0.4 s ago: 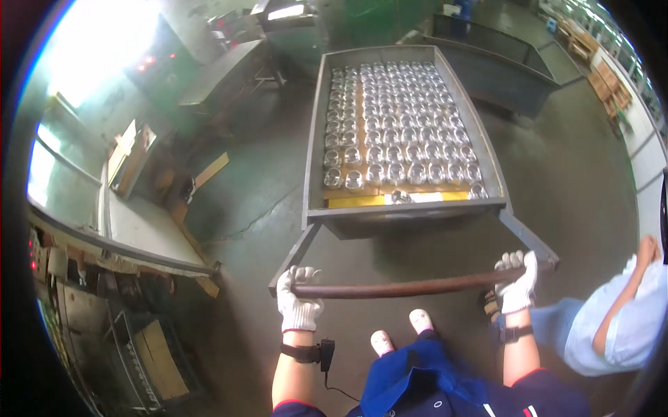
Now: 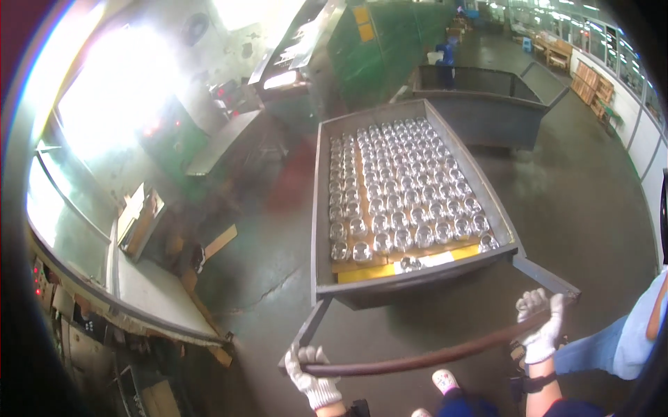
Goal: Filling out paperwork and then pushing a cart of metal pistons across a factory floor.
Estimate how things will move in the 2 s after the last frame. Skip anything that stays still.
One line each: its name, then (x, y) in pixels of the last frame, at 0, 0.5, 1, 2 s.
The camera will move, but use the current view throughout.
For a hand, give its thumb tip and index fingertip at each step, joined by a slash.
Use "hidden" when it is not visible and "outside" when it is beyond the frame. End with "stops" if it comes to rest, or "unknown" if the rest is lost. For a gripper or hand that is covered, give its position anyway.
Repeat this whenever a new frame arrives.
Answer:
gray metal cart loaded with pistons: (403, 202) (382, 198) (374, 198) (358, 173)
left hand: (287, 354)/(294, 350) (288, 357)/(298, 366) (288, 355)/(295, 361) (249, 318)/(252, 325)
right hand: (560, 290)/(545, 300) (572, 294)/(563, 312) (572, 290)/(562, 309) (570, 280)/(559, 303)

